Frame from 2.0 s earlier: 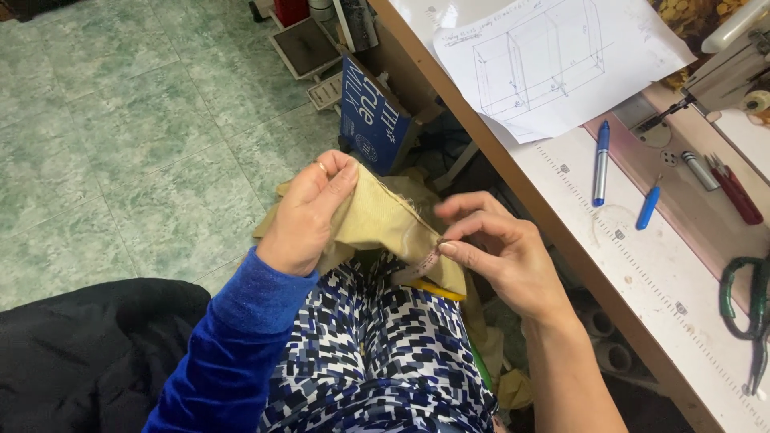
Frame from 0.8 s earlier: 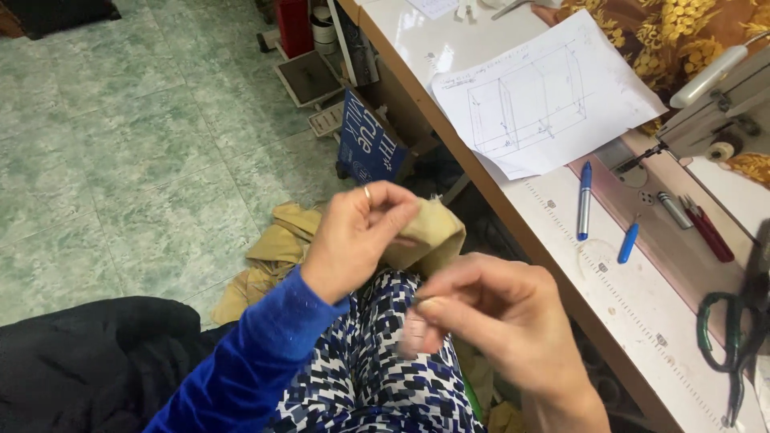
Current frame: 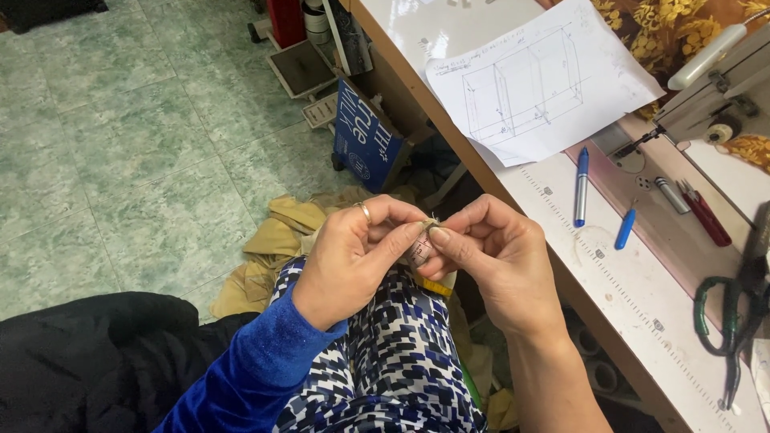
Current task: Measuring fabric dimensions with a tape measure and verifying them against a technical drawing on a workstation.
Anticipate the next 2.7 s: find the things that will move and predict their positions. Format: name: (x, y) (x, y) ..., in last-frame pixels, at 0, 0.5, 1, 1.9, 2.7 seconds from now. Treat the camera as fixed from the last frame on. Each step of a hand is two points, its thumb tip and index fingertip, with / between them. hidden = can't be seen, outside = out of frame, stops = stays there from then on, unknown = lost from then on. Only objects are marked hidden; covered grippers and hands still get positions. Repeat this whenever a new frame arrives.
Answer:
yellow fabric: (295, 235) (295, 232) (296, 237) (348, 232) (466, 250)
tape measure: (422, 250) (424, 252) (423, 283) (445, 224) (484, 235)
left hand: (420, 229)/(429, 225) (423, 233)/(429, 230) (426, 224)/(430, 219) (456, 245)/(451, 214) (434, 262)/(432, 261)
right hand: (432, 237)/(442, 236) (434, 235)/(442, 237) (434, 229)/(428, 219) (474, 185)/(475, 184) (633, 173)/(640, 152)

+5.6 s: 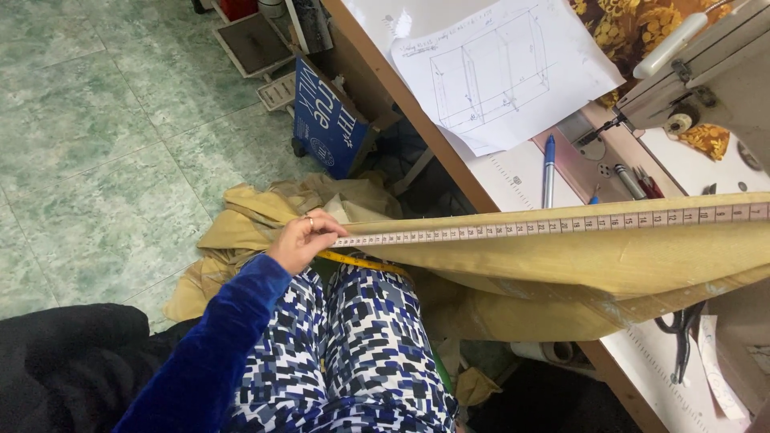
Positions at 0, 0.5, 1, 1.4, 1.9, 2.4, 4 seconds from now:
yellow fabric: (517, 271) (508, 263) (516, 267) (533, 267) (526, 269) (454, 288) (433, 221)
tape measure: (517, 229) (506, 225) (531, 224) (537, 223) (539, 223) (439, 220) (435, 163)
left hand: (333, 237)/(343, 236) (321, 238)/(317, 236) (317, 232)/(301, 234) (315, 235)/(316, 227) (292, 232)/(297, 227) (331, 231)/(332, 236) (140, 181)/(184, 151)

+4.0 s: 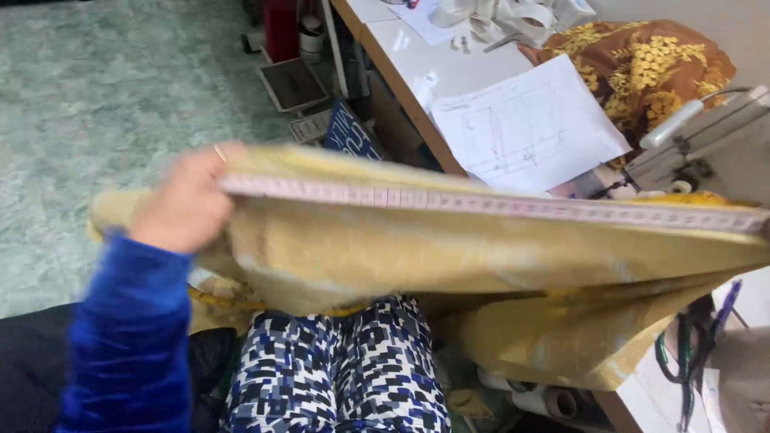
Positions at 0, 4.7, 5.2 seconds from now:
yellow fabric: (463, 253) (511, 318) (504, 316)
tape measure: (469, 203) (536, 285) (528, 282)
left hand: (224, 193)/(264, 173) (346, 278)/(329, 271) (345, 271)/(343, 252)

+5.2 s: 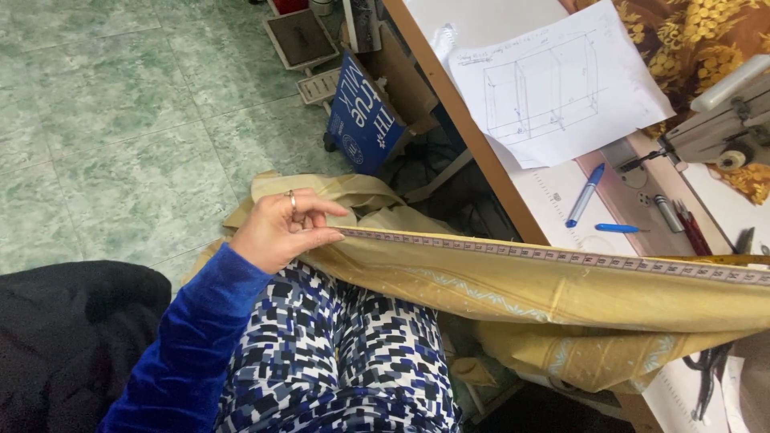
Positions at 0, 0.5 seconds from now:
left hand: (340, 237)/(339, 216) (360, 240)/(361, 240)

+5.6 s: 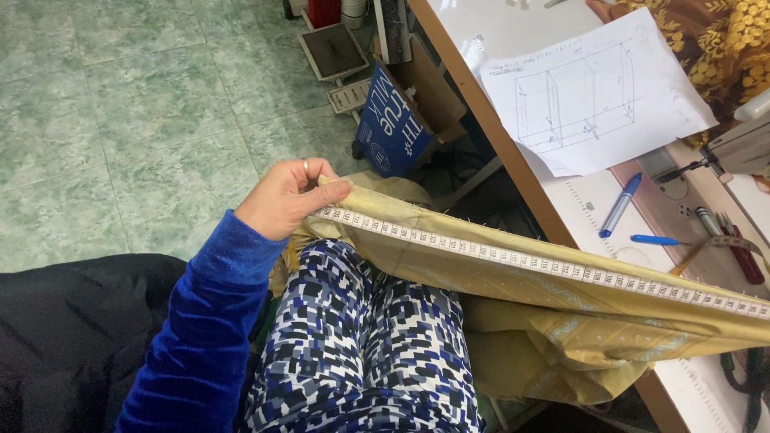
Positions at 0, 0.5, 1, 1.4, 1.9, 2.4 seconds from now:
yellow fabric: (517, 289) (516, 292) (480, 308) (490, 307) (502, 313) (508, 310)
tape measure: (529, 262) (528, 277) (515, 293) (532, 314) (558, 318) (581, 314)
left hand: (352, 188)/(343, 197) (331, 203)/(328, 208) (318, 256)/(313, 264) (326, 291)/(317, 292) (366, 289)/(385, 278) (407, 298)/(405, 298)

